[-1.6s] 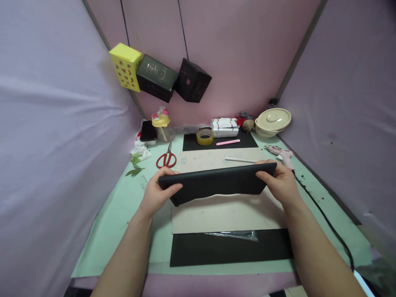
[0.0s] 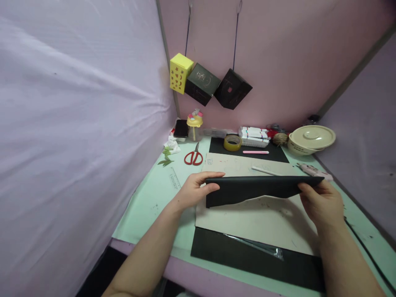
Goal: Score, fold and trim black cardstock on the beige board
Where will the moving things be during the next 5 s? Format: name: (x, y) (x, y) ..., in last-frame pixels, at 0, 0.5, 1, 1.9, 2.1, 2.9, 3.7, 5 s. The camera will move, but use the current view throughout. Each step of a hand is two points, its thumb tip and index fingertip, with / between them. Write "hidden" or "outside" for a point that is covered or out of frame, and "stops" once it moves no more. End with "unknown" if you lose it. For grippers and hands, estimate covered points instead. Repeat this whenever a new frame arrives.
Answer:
folded black cardstock sheet: (259, 186) (258, 186) (260, 183) (257, 194) (256, 194) (257, 194) (262, 184) (247, 186)
left hand: (220, 185)/(223, 175) (220, 184)/(222, 175) (221, 187)/(222, 174) (220, 183)/(219, 177) (220, 183)/(219, 179) (219, 182)/(218, 180) (216, 182)/(218, 179) (219, 215)/(222, 195)
right hand: (296, 183)/(302, 178) (296, 184)/(301, 180) (298, 184)/(303, 175) (297, 184)/(302, 171) (297, 184)/(302, 171) (296, 183)/(300, 170) (300, 185)/(312, 177) (232, 224)/(232, 196)

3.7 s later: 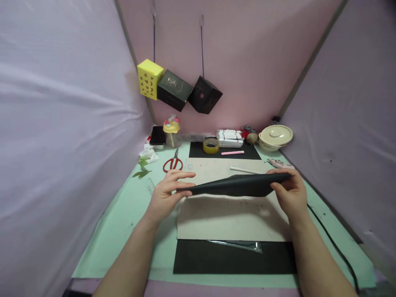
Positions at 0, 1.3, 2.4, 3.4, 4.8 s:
folded black cardstock sheet: (236, 186) (226, 188) stops
left hand: (193, 190)/(195, 186) (201, 223)/(203, 201) (190, 205)/(193, 204) stops
right hand: (269, 181)/(277, 173) (215, 229)/(213, 200) (215, 229)/(213, 201) (215, 229)/(214, 201) (199, 237)/(205, 202)

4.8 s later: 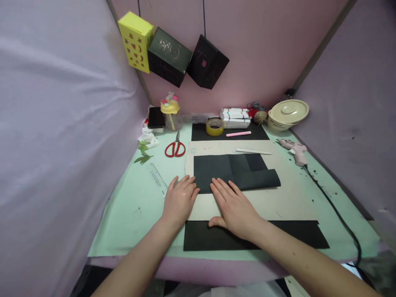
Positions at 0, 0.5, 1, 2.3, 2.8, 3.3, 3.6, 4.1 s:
folded black cardstock sheet: (231, 172) (231, 172) (231, 173) (248, 160) (239, 164) (228, 156) (231, 150) (222, 160)
left hand: (196, 188)/(197, 187) (196, 188)/(197, 188) (196, 188)/(197, 189) (213, 170)/(217, 169) (213, 174)/(219, 172) (192, 164)/(202, 162) (185, 158)/(191, 156) (208, 180)/(213, 180)
right hand: (206, 219)/(210, 186) (234, 213)/(234, 183) (262, 207)/(266, 179) (226, 172)/(222, 165) (224, 173)/(221, 176) (256, 157)/(255, 160) (283, 148)/(283, 152) (249, 167)/(248, 168)

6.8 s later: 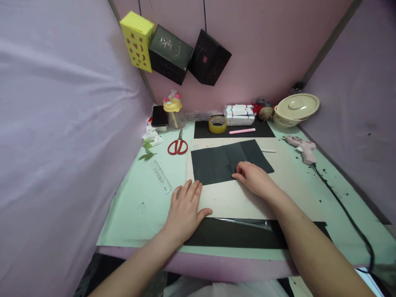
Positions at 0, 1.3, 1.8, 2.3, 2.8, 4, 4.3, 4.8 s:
folded black cardstock sheet: (229, 161) (231, 162) (231, 161) (230, 162) (231, 168) (246, 160) (231, 154) (232, 150)
left hand: (210, 206)/(203, 185) (198, 190)/(200, 181) (196, 185)/(199, 183) (196, 184)/(198, 178) (200, 187)/(200, 181) (214, 173)/(220, 172) (191, 160)/(195, 158) (180, 155)/(186, 153)
right hand: (234, 174)/(240, 176) (233, 173)/(233, 172) (231, 177)/(228, 172) (229, 180)/(226, 168) (228, 185)/(225, 170) (235, 169)/(232, 171) (266, 152)/(263, 153) (281, 148)/(279, 150)

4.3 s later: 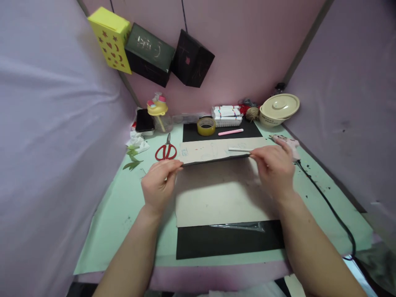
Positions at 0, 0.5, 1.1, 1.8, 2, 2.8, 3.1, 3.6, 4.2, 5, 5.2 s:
folded black cardstock sheet: (220, 159) (220, 155) (228, 153) (217, 154) (225, 150) (194, 147) (210, 156) (211, 162) (216, 169) stops
left hand: (179, 168)/(183, 166) (167, 164)/(173, 161) (160, 157)/(161, 155) (171, 160)/(171, 159) (185, 173)/(186, 164) (185, 164)/(189, 165) (163, 161)/(165, 151) (176, 170)/(181, 170) (191, 188)/(195, 182) (180, 174)/(170, 186) (178, 170)/(165, 184)
right hand: (254, 155)/(251, 156) (268, 150)/(266, 152) (299, 140)/(271, 140) (244, 156)/(237, 154) (252, 151)/(244, 148) (244, 157)/(236, 155) (255, 154)/(251, 155) (264, 162)/(259, 159) (255, 177)/(253, 178) (248, 167)/(260, 177) (249, 161)/(256, 173)

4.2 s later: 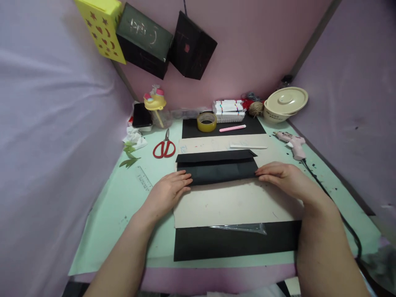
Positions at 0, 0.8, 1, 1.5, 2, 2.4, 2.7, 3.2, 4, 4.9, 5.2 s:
left hand: (190, 188)/(194, 181) (179, 173)/(168, 186) (176, 169)/(162, 184) (171, 167)/(166, 168) (163, 167)/(164, 164) (164, 167)/(166, 161) (181, 177)/(175, 157) (178, 175)/(174, 170) (215, 176)/(213, 161) (216, 180)/(215, 164) (215, 178)/(214, 166)
right hand: (258, 177)/(255, 177) (250, 166)/(263, 177) (252, 160)/(259, 172) (259, 156)/(262, 154) (256, 165)/(254, 153) (254, 167)/(250, 154) (256, 164)/(253, 153) (251, 171)/(250, 161) (249, 172)/(246, 164) (245, 174)/(243, 167) (245, 176)/(242, 166)

